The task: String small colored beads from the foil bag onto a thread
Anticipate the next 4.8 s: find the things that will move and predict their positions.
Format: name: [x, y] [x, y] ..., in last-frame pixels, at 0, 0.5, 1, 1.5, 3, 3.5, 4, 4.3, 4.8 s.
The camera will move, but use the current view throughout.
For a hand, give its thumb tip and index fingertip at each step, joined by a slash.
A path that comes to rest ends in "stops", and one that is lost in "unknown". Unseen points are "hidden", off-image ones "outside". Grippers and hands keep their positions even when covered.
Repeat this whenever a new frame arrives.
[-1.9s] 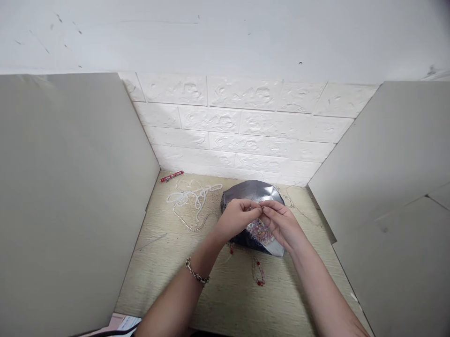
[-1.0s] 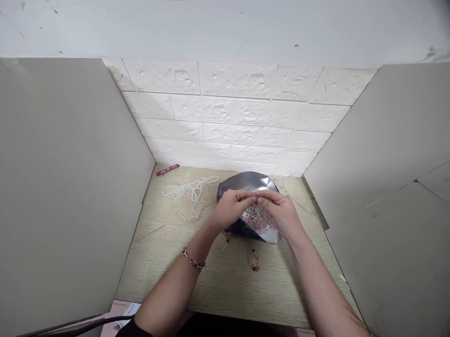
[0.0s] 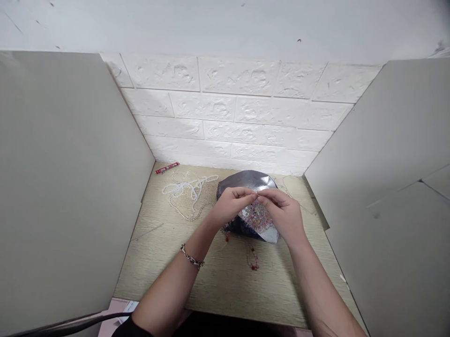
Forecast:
left hand: [259, 195]/[259, 202] [259, 196]/[259, 205] [259, 195]/[258, 205] [258, 194]/[259, 204] [245, 181]/[242, 193] [227, 176]/[225, 183] [234, 175]/[233, 185] [240, 178]/[240, 186] [256, 188]/[253, 198]
right hand: [258, 197]/[257, 196] [259, 199]/[255, 196] [259, 198]/[255, 195] [261, 199]/[254, 192] [261, 195]/[259, 197] [255, 208]/[248, 208] unknown

